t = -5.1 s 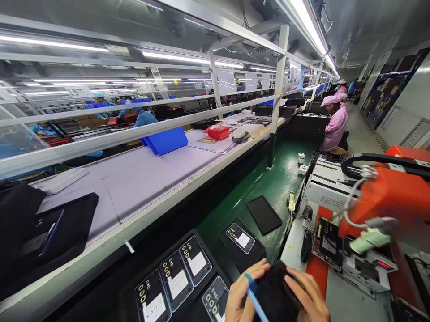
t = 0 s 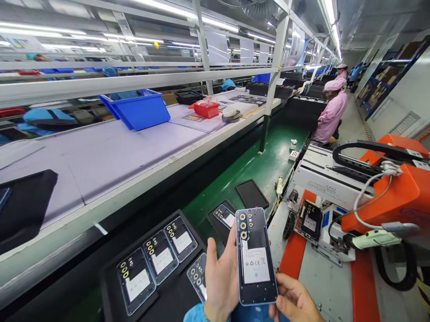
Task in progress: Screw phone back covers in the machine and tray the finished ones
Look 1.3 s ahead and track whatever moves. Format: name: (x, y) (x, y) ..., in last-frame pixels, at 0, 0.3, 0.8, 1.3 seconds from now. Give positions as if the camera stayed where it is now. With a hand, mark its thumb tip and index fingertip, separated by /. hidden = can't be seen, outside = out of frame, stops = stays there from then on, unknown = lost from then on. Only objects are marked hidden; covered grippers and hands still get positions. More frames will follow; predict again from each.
blue phone with white label: (255, 256) (250, 257) (243, 259) (171, 317)
left hand: (213, 235)/(240, 216) (203, 244)/(235, 220) (196, 247)/(226, 221) outside/(152, 297)
right hand: (278, 301)/(260, 287) (274, 301)/(258, 284) (267, 297)/(251, 285) (251, 256)/(247, 256)

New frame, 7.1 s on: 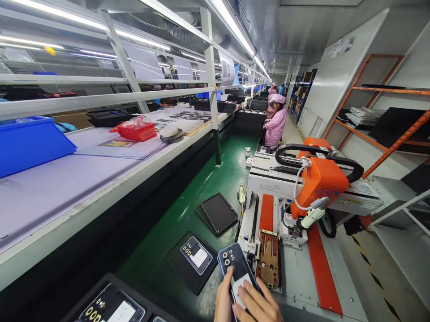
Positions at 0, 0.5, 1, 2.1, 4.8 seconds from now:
blue phone with white label: (241, 283) (228, 290) (229, 289) (203, 293) outside
blue phone with white label: (239, 276) (272, 258) (269, 252) (224, 271) (224, 271)
blue phone with white label: (196, 254) (196, 254) (196, 254) (196, 254) (196, 264)
small black tray: (193, 262) (193, 262) (193, 262) (193, 262) (195, 272)
left hand: (235, 267)/(238, 269) (222, 282)/(217, 264) (220, 277)/(205, 268) (150, 293)/(175, 258) outside
right hand: (244, 311)/(234, 308) (281, 278)/(264, 261) (268, 281)/(258, 264) (236, 311)/(222, 304) (205, 271)/(216, 268)

